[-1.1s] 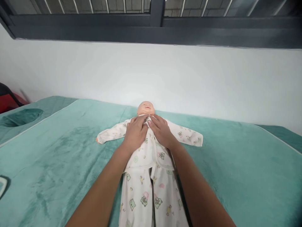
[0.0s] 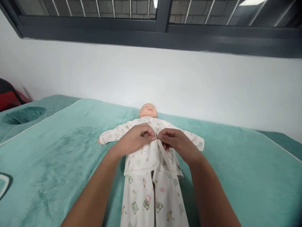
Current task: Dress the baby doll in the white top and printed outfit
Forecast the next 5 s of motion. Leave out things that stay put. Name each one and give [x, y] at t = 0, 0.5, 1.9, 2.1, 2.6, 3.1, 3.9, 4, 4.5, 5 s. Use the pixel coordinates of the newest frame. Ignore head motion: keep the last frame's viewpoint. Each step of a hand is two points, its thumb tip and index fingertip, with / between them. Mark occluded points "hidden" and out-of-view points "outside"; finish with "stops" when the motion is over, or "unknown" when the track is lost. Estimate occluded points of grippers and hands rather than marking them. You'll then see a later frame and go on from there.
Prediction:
white printed baby top: [151, 149] [152, 150] [156, 150] [156, 150] [154, 146] [152, 146] [148, 150] [147, 150] [151, 159] [151, 159]
left hand: [156, 137]/[154, 141] [156, 135]/[153, 138] [154, 137]/[156, 134] [154, 136]/[154, 134] [134, 129]/[142, 120] [130, 129]/[137, 120] [101, 142]/[102, 136] [100, 142]/[102, 135] [96, 141]/[100, 129] [103, 142]/[101, 135]
right hand: [158, 136]/[160, 142] [157, 134]/[160, 140] [155, 137]/[156, 137] [155, 137]/[156, 137] [158, 129]/[156, 122] [156, 129]/[156, 121] [196, 144]/[199, 141] [195, 144]/[197, 142] [203, 136]/[204, 130] [187, 152]/[186, 141]

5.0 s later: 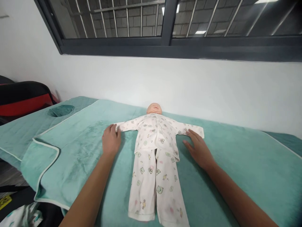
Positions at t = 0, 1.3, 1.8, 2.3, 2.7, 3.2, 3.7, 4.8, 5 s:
white onesie with teal print: [24, 218] hidden hidden [188, 180] [234, 176] [235, 169] stops
right hand: [185, 140]/[185, 133] [193, 177]/[192, 174] [197, 178]/[190, 171] [181, 165]/[189, 132] [230, 162]/[229, 145] [162, 117]/[163, 120] [165, 117]/[166, 122] [162, 123]/[166, 129] [157, 130]/[163, 135]

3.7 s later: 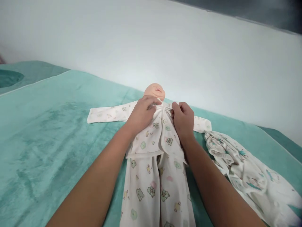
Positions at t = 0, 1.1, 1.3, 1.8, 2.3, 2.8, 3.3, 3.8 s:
white printed baby top: [157, 131] [159, 132] [159, 131] [158, 130] [156, 129] [155, 129] [179, 124] [185, 125]
left hand: [153, 107]/[163, 104] [165, 125]/[169, 122] [164, 124]/[166, 123] [162, 121]/[168, 124] [161, 118]/[166, 120] [166, 118]/[167, 123] [129, 93]/[128, 95] [102, 97]/[104, 92]
right hand: [175, 104]/[175, 112] [173, 114]/[178, 123] [166, 125]/[173, 132] [170, 121]/[170, 124] [170, 119]/[169, 121] [168, 120]/[169, 121] [207, 116]/[208, 121] [210, 115]/[214, 110]

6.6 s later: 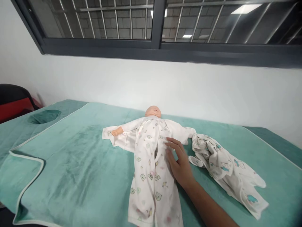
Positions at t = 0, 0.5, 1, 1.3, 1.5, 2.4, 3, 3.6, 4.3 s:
baby doll with white cloth body: [153, 131] [153, 131] [154, 127] [151, 127] [150, 127] [145, 127] [145, 133] stops
white printed baby top: [176, 132] [175, 132] [179, 133] [177, 136] [177, 136] [176, 140] [168, 143] stops
white printed baby pants: [154, 170] [154, 170] [154, 170] [154, 170] [154, 170] [154, 170] [150, 164] [151, 179] [150, 189]
right hand: [168, 150]/[165, 145] [182, 131]/[185, 130] [189, 126]/[190, 129] [187, 129]/[189, 133] [185, 132]/[188, 137] [193, 129]/[193, 132] [149, 123]/[153, 124] [157, 138]/[162, 144] [155, 168]/[158, 166]

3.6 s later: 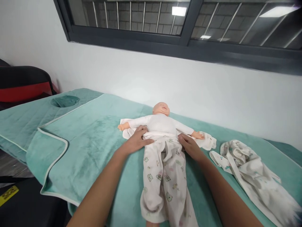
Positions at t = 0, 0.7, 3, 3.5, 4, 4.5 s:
white printed baby pants: [165, 177] [166, 187] [122, 191] [117, 203] [121, 180] [122, 172]
left hand: [154, 140]/[151, 137] [154, 169]/[151, 157] unknown
right hand: [177, 137]/[181, 144] [177, 166]/[178, 165] [147, 144]/[140, 138] unknown

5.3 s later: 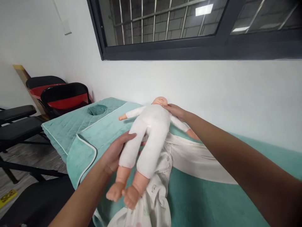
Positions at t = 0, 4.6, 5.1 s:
baby doll with white cloth body: [152, 126] [145, 131] [145, 131]
right hand: [158, 105]/[160, 107] outside outside

